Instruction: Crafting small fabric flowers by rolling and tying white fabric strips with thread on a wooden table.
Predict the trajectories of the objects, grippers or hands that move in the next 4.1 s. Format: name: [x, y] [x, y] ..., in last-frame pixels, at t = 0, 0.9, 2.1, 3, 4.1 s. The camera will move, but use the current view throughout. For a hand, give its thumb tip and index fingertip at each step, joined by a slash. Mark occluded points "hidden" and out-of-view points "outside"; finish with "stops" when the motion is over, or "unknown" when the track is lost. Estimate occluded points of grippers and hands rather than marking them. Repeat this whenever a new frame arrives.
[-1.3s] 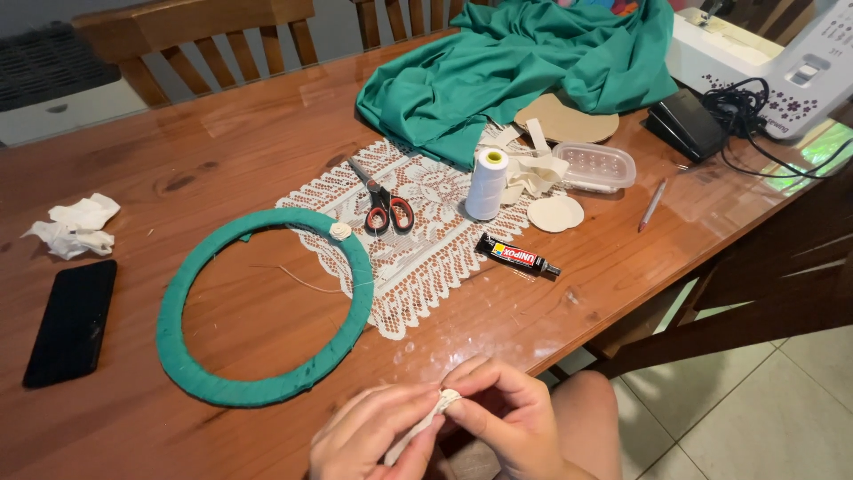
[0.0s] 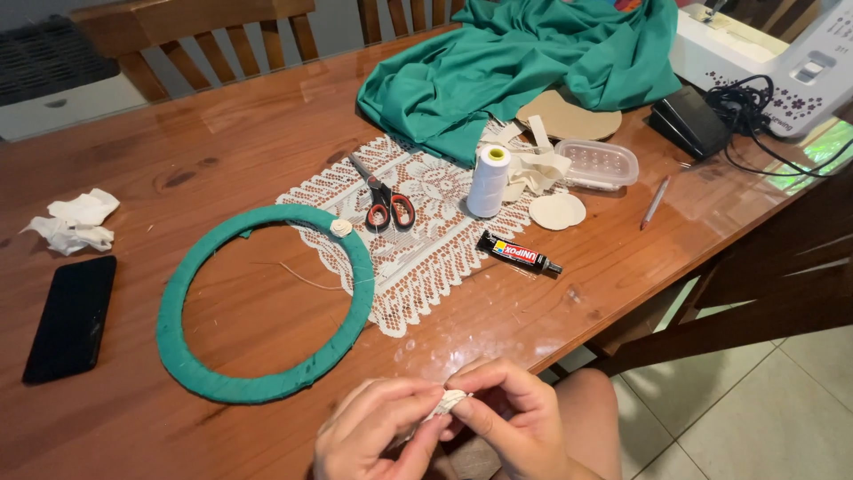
left hand: [449, 407]/[443, 394] [431, 408]/[430, 410] [437, 399]/[437, 393] [436, 404]/[432, 398] [424, 402]/[431, 404]

